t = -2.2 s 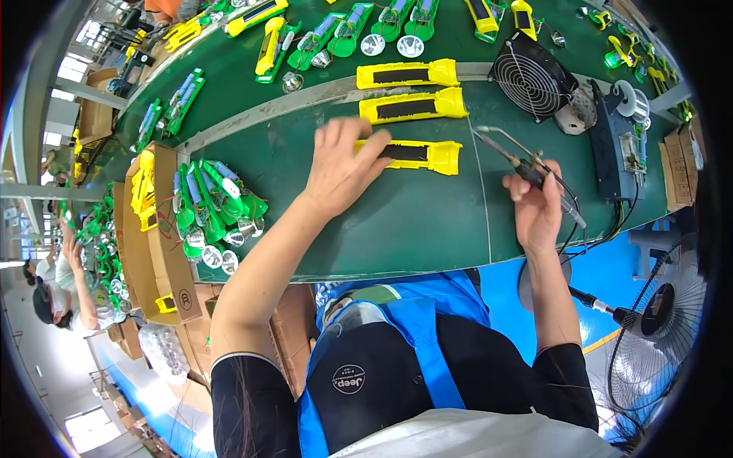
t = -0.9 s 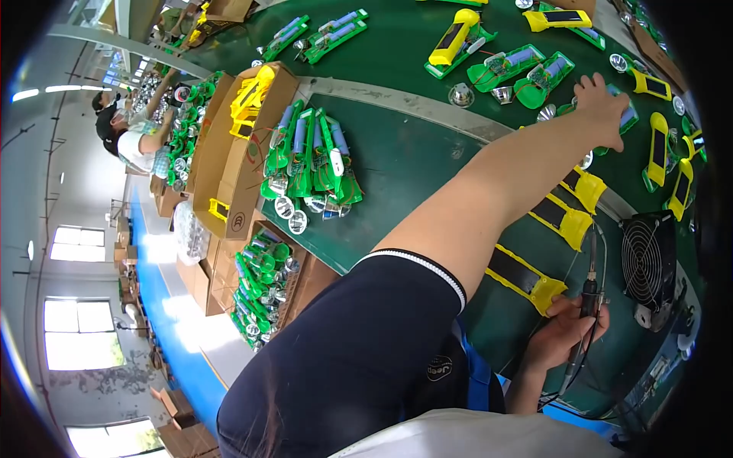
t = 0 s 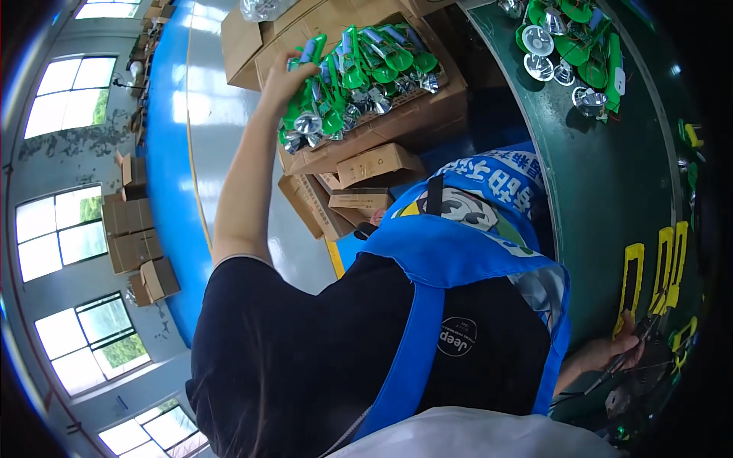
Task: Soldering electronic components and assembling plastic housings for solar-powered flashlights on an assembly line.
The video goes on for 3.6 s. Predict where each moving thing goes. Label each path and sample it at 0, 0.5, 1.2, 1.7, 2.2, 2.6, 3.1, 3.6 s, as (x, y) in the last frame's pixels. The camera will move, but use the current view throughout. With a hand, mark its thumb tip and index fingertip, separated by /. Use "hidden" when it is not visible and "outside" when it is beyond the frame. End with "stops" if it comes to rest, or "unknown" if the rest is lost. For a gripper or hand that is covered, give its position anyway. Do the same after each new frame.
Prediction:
soldering iron with solder feed tube: (639, 332) (625, 333) (626, 316) (635, 319) (598, 394) (593, 362) (592, 349) (593, 343)
yellow housing with solar panel: (631, 286) (630, 273) (623, 272) (630, 277) (634, 269) stops
green flashlight half with battery and reflector: hidden hidden (697, 216) (656, 206) (623, 270) (618, 273) (615, 265) (615, 265)
left hand: (316, 68)/(301, 55) (339, 29)/(319, 4) (688, 237)/(694, 237) (651, 235)/(667, 213) (623, 224)/(633, 235) (604, 277)/(611, 283) (609, 265)/(617, 272) (612, 269)/(616, 272)
right hand: (636, 336)/(642, 333) (629, 320)/(639, 321) (616, 321)/(626, 319) (629, 327)/(637, 320) (588, 405)/(596, 399) (590, 379)/(591, 372) (599, 360)/(592, 356) (596, 349)/(595, 348)

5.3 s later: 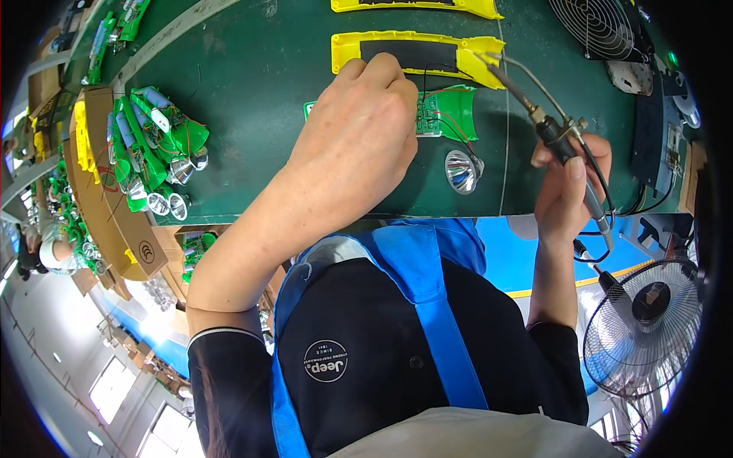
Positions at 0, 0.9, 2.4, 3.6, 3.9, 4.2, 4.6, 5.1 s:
soldering iron with solder feed tube: (554, 137) (494, 62) (520, 117) (551, 109) (550, 60) (519, 71) (549, 117) (542, 117)
yellow housing with solar panel: (417, 56) (428, 53) (454, 97) (466, 93) (467, 90) (427, 95) stops
green flashlight half with battery and reflector: (393, 113) (385, 140) (391, 134) stops
left hand: (395, 120)/(395, 114) (412, 102)/(408, 93) (402, 75)/(398, 70) (412, 101)/(420, 90) (434, 115)/(438, 112) (436, 103)/(445, 99) (435, 97)/(435, 98) (438, 96)/(436, 97)
right hand: (574, 160)/(568, 135) (477, 67)/(489, 37) (526, 106)/(527, 105) (568, 121)/(559, 104) (559, 74)/(556, 53) (549, 93)/(535, 68) (568, 103)/(559, 106) (552, 105)/(548, 106)

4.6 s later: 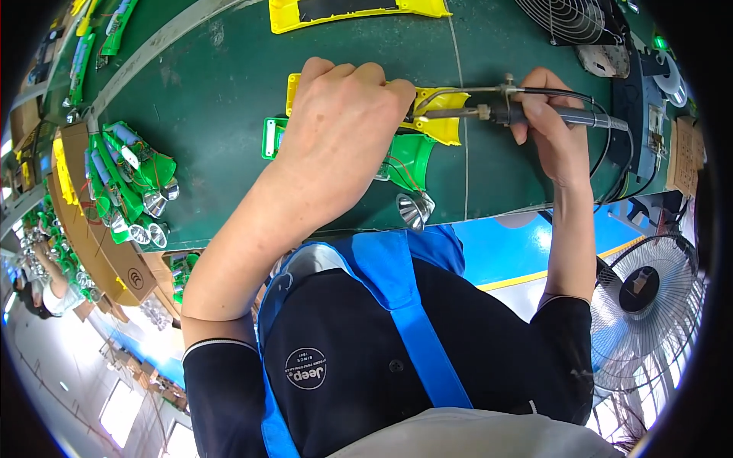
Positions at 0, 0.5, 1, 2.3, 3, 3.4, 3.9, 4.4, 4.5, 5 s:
soldering iron with solder feed tube: (512, 113) (504, 113) (530, 93) (507, 121) (482, 143) (482, 144) (506, 129) (460, 17) (447, 12) (486, 66)
yellow housing with solar panel: (378, 105) (376, 104) (378, 104) (377, 89) (377, 89) (377, 89) (377, 89) (370, 104) (361, 111) outside
yellow housing with solar panel: (357, 8) (357, 8) (357, 8) hidden hidden hidden hidden (352, 0) (355, 5) (398, 64)
green flashlight half with battery and reflector: (349, 149) (349, 149) (349, 149) (349, 149) (349, 149) (349, 149) (349, 149) (349, 149) (344, 157) outside
left hand: (386, 107)/(386, 108) (388, 106)/(387, 107) (393, 101)/(385, 107) (351, 156)/(352, 155) (346, 153)/(345, 153) (348, 148)/(345, 151) (341, 151)/(352, 145) (341, 120)/(340, 81) (331, 160)/(324, 119) outside
right hand: (531, 97)/(524, 100) (514, 100)/(511, 101) (547, 105)/(532, 90) (531, 122)/(516, 112) (493, 127)/(492, 127) (493, 128)/(493, 128) (534, 123)/(512, 111) (442, 18)/outside (431, 14)/outside (476, 84)/(492, 58)

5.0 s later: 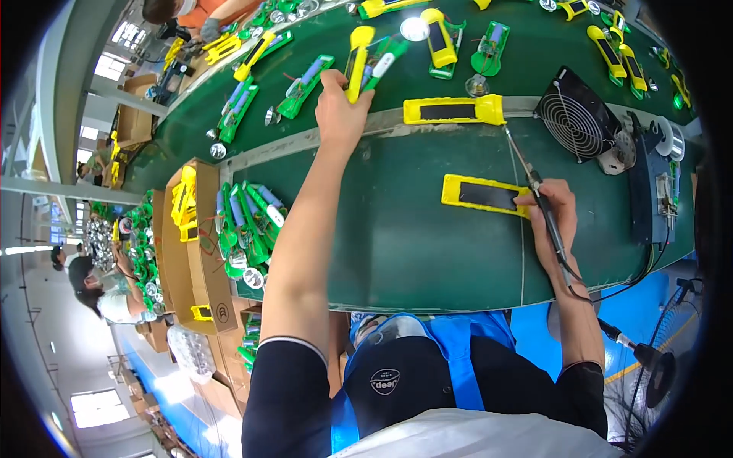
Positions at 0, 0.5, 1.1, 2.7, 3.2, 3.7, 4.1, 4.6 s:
soldering iron with solder feed tube: (539, 195) (546, 206) (528, 202) (531, 265) (547, 256) (562, 246) (574, 225) (532, 225)
yellow housing with solar panel: (359, 64) (382, 61) (382, 61) hidden hidden hidden hidden hidden
yellow housing with solar panel: (488, 196) (497, 199) (474, 190) (474, 191) (474, 191) (474, 191) (474, 191) (486, 214)
green flashlight half with battery and reflector: (381, 63) (411, 64) (411, 64) hidden hidden hidden hidden hidden
green flashlight half with battery and reflector: (490, 48) (511, 51) (455, 243) (454, 235) (454, 235) (443, 247) (432, 247) (432, 247)
left hand: (376, 97)/(346, 85) (508, 55)/(508, 29) (432, 247)/(423, 207) (457, 240)/(458, 234) unknown
right hand: (534, 208)/(543, 189) (533, 215)/(545, 193) (511, 195)/(520, 175) (538, 266)/(541, 259) (559, 258)/(555, 249) (570, 260)/(569, 244) (577, 241)/(582, 220) (524, 234)/(530, 218)

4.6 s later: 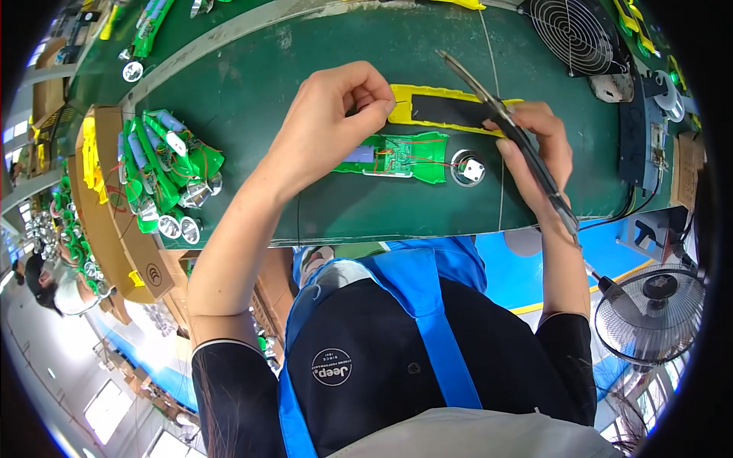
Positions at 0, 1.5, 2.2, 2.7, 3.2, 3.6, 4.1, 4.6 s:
soldering iron with solder feed tube: (512, 132) (506, 128) (524, 126) (531, 126) (553, 106) (510, 100) (538, 135) (534, 134)
yellow housing with solar panel: (449, 111) (446, 118) (452, 120) (454, 119) (459, 117) (436, 125) stops
left hand: (387, 105)/(384, 107) (402, 107)/(398, 105) (401, 103)/(400, 105) (398, 105)/(399, 102) (411, 147)/(420, 136) (447, 138)/(453, 135) (441, 132)/(441, 129) (446, 131)/(440, 131)
right hand: (500, 141)/(511, 122) (510, 114)/(513, 117) (539, 120)/(529, 118) (551, 129)/(538, 119) (564, 116)/(558, 98) (530, 112)/(518, 92) (548, 124)/(543, 124) (539, 127)/(539, 125)

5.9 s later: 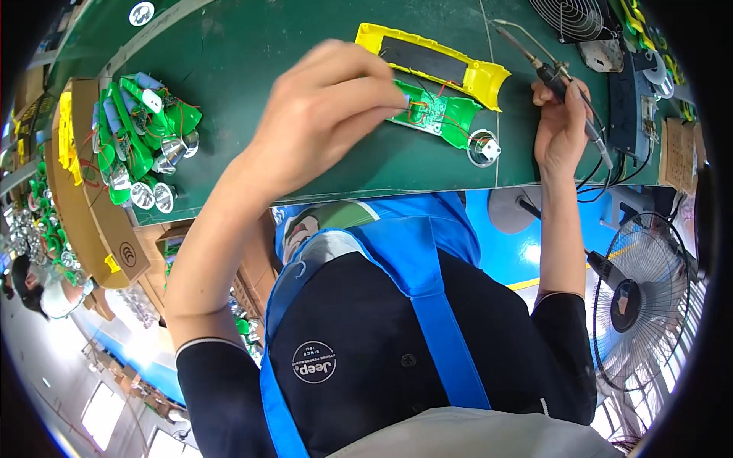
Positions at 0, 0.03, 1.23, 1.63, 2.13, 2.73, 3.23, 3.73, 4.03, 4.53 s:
soldering iron with solder feed tube: (554, 80) (550, 81) (510, 121) (523, 123) (565, 67) outside (489, 27) (485, 32) (532, 27) (595, 177)
yellow housing with solar panel: (429, 63) (429, 63) (429, 63) (429, 63) (433, 57) (341, 11) outside outside hidden hidden
green flashlight half with battery and reflector: (410, 109) (410, 109) (410, 109) (410, 109) (410, 109) (370, 34) outside outside hidden hidden
green flashlight half with battery and reflector: hidden hidden hidden hidden hidden outside outside (302, 7) (402, 62) (411, 68)
left hand: (368, 123)/(382, 108) (387, 114)/(400, 101) (391, 116)/(395, 112) (392, 117)/(396, 114) (395, 45)/(399, 29) (315, 86)/(293, 41) outside (333, 12)/outside (394, 103)/(376, 57) (398, 88)/(413, 74)
right hand: (573, 89)/(558, 79) (573, 87)/(559, 77) (523, 109)/(516, 109) (540, 113)/(523, 111) (582, 91)/(566, 64) outside (478, 43)/(493, 16) (468, 37)/(478, 11) (515, 30)/(526, 7) (588, 197)/(617, 184)

